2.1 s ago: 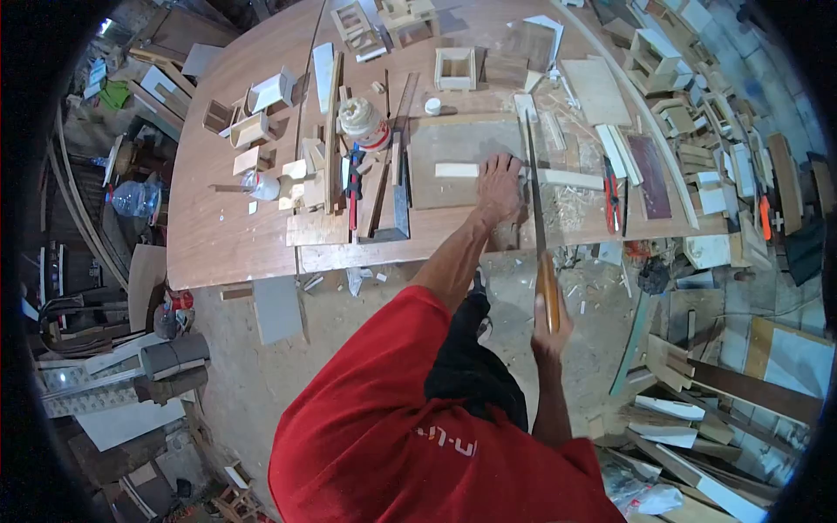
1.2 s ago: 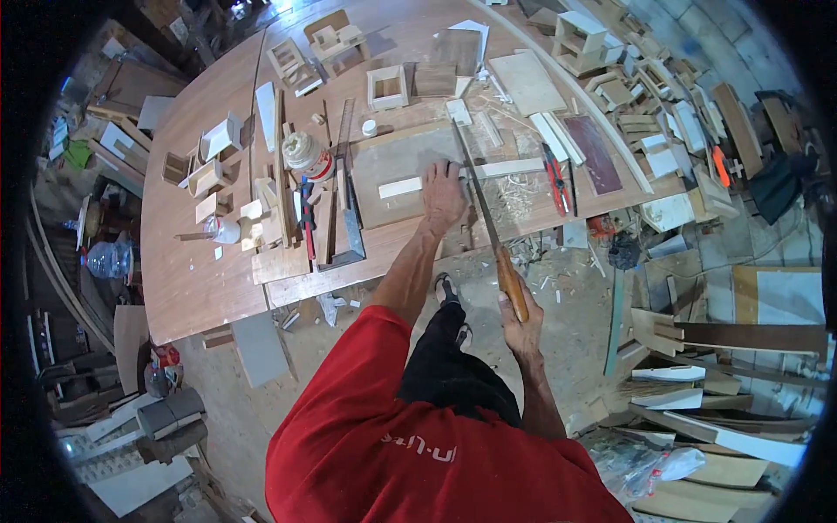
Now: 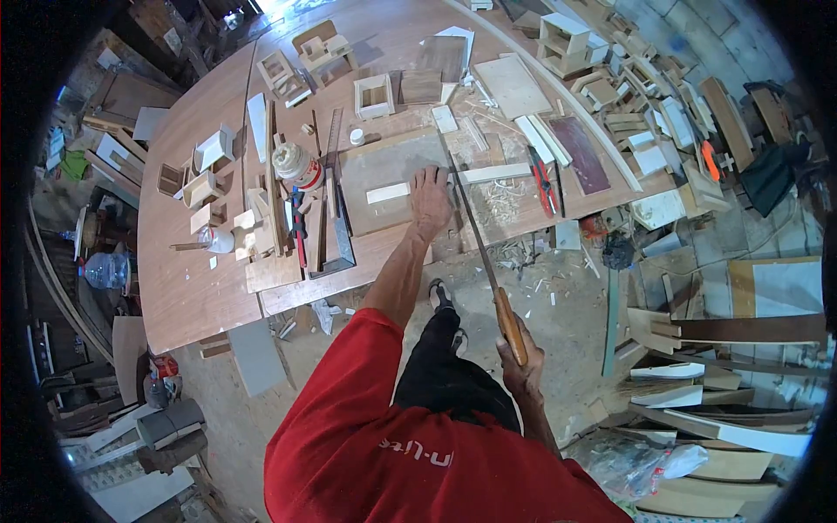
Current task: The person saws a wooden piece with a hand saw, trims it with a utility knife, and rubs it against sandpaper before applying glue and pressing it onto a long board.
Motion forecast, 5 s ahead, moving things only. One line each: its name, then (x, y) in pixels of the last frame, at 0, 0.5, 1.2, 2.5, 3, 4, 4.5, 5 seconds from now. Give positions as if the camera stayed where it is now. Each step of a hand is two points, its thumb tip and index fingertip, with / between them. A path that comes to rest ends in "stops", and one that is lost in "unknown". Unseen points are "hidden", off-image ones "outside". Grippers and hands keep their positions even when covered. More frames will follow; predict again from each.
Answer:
hand saw with wooden handle: (487, 261) (484, 250) (476, 246) (480, 247) (487, 268) (508, 270) (507, 273) (505, 264)
right hand: (499, 341)/(513, 318) (500, 316)/(510, 294) (487, 321)/(500, 296) (494, 312)/(506, 289) (501, 350)/(516, 327) (519, 352)/(535, 330) (522, 355)/(536, 332) (517, 338)/(530, 316)

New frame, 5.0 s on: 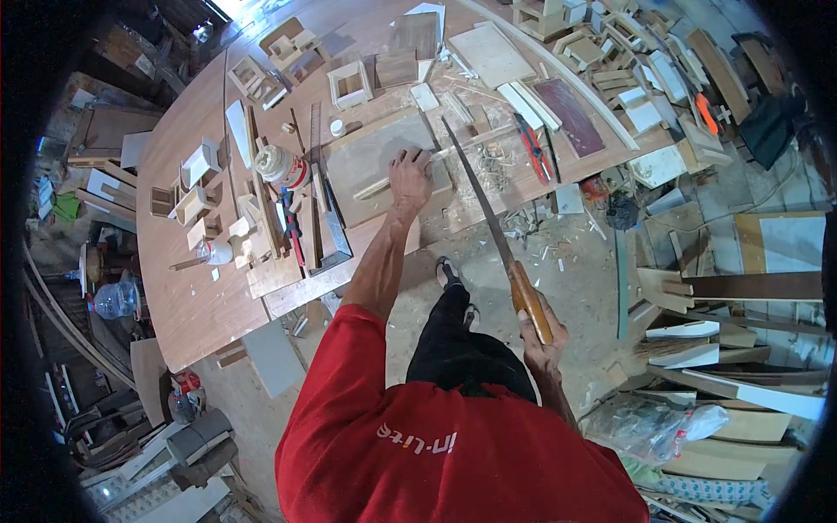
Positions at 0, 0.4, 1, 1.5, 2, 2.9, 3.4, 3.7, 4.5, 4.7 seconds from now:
hand saw with wooden handle: (501, 239) (492, 241) (493, 242) (487, 225) (482, 216) (471, 211) (481, 217) (480, 230) (485, 238) (486, 242)
right hand: (521, 315)/(533, 290) (516, 313)/(527, 289) (518, 318)/(528, 291) (516, 292)/(523, 266) (509, 285)/(516, 257) (492, 276)/(504, 248) (503, 283)/(515, 258) (502, 293)/(513, 269) (509, 308)/(516, 284) (508, 311)/(519, 285)

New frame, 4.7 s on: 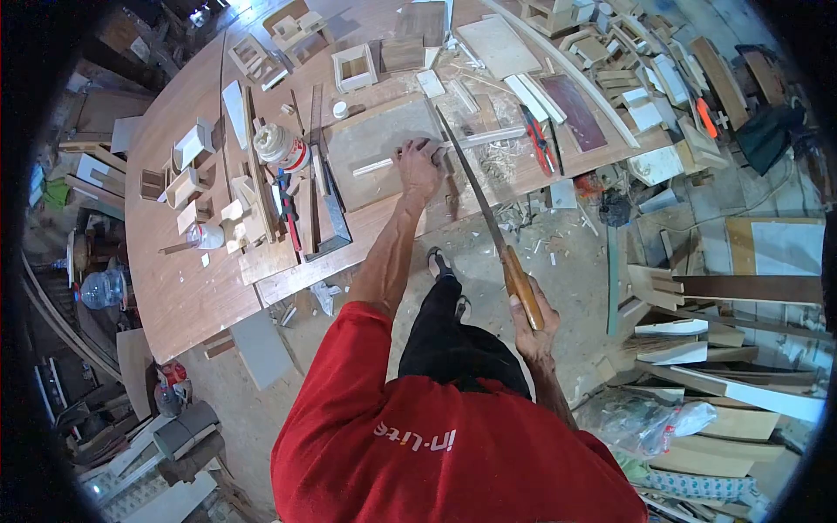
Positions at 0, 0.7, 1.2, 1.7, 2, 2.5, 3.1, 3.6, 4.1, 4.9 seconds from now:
hand saw with wooden handle: (494, 229) (494, 232) (491, 222) (490, 220) (487, 210) (499, 229) (499, 227) (494, 223) (481, 197) (494, 220)
right hand: (514, 299)/(526, 273) (515, 307)/(528, 282) (512, 296)/(523, 268) (513, 291)/(523, 263) (506, 281)/(512, 256) (518, 305)/(531, 275) (522, 301)/(531, 273) (513, 294)/(526, 264) (504, 267)/(516, 238) (519, 291)/(527, 262)

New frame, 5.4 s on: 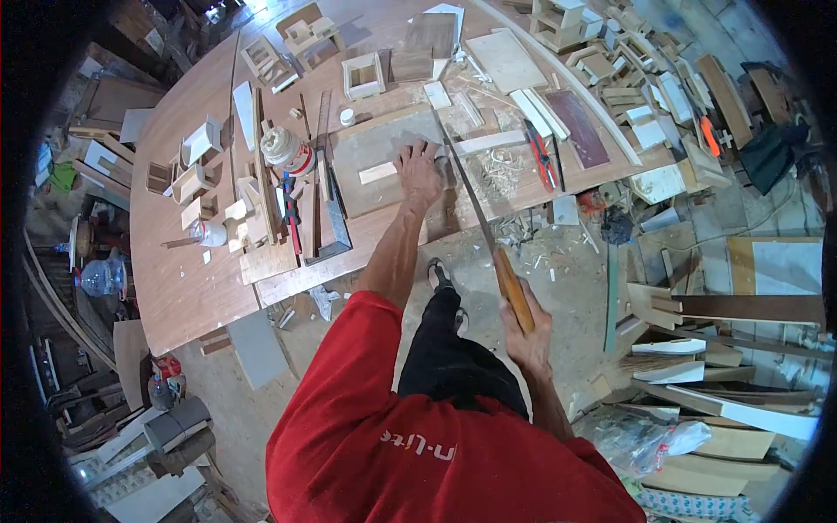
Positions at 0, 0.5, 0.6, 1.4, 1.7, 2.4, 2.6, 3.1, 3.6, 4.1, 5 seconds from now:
hand saw with wooden handle: (487, 231) (482, 222) (479, 212) (476, 196) (486, 221) (487, 217) (487, 216) (480, 201) (534, 185) (558, 137) (564, 98)
pale wooden strip: (442, 153) (441, 153) (442, 153) (442, 152) (443, 153) (442, 154) (443, 153) (443, 153) (492, 140) (492, 140) (484, 138)
pale wooden offcut: hidden hidden hidden hidden hidden hidden hidden hidden (403, 162) (440, 115) (487, 90)
left hand: (439, 161)/(436, 146) (438, 165)/(436, 150) (437, 164)/(436, 149) (436, 165)/(437, 148) (436, 165)/(436, 149) (434, 162)/(434, 148) (439, 161)/(437, 149) (437, 164)/(435, 149) (440, 165)/(441, 146) (479, 123)/(488, 108) (473, 153)/(476, 130)
right hand: (506, 304)/(515, 279) (500, 292)/(511, 264) (495, 290)/(506, 262) (490, 268)/(502, 242) (502, 297)/(516, 268) (498, 290)/(507, 264) (501, 293)/(509, 266) (491, 278)/(505, 254) (535, 282)/(547, 260) (548, 230)/(568, 204) (558, 166)/(571, 138)

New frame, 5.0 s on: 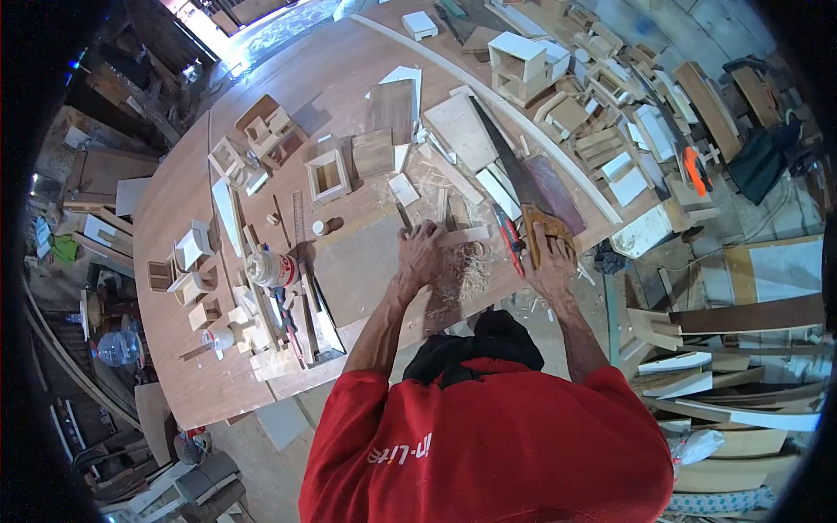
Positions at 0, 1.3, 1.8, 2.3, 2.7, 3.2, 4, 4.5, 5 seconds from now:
pale wooden strip: (451, 239) (373, 272) (381, 299) stops
red utility knife: (510, 243) (505, 235) (467, 277) (439, 294) (433, 294) (426, 288) (430, 296) (436, 294) (427, 293)
left hand: (443, 255)/(443, 228) (378, 270)/(380, 259) (405, 287)/(410, 277) (410, 290)/(406, 281) (407, 294)/(405, 280) (408, 297)/(406, 282) stops
right hand: (530, 252)/(540, 222) (512, 243)/(521, 233) (472, 288)/(472, 294) (438, 307)/(444, 304) (432, 310)/(437, 305) (425, 301)/(433, 298) (431, 311)/(438, 306) stops

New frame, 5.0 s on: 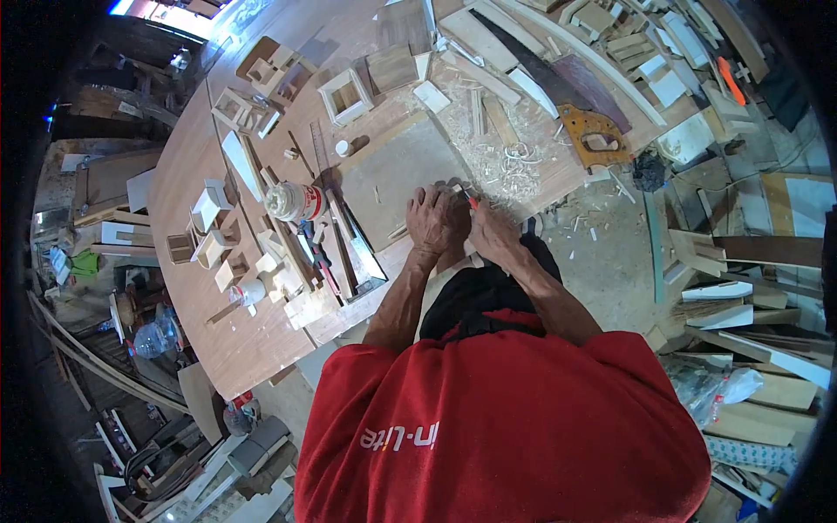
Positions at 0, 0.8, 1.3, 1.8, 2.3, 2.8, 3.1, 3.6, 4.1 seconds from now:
pale wooden strip: (424, 212) (437, 202) (430, 200) (416, 201) (431, 197) (416, 192) (400, 197) (376, 203) (420, 159)
red utility knife: (472, 201) (495, 214) (490, 199) (484, 197) (490, 187) (478, 181) (455, 179) (419, 159) (441, 173)
left hand: (455, 209)/(451, 190) (412, 184)/(406, 169) (399, 197)/(401, 199) (386, 196)/(379, 193) (399, 197)/(395, 202) (393, 194)/(382, 189) (388, 203)/(375, 197) (347, 210)/(333, 205) (381, 165)/(384, 164)
right hand: (474, 217)/(482, 213) (478, 213)/(480, 221) (458, 213)/(456, 186) (454, 213)/(451, 199) (472, 177)/(473, 187) (460, 164)/(459, 182) (424, 171)/(436, 186) (425, 174)/(426, 156) (466, 144)/(457, 150)

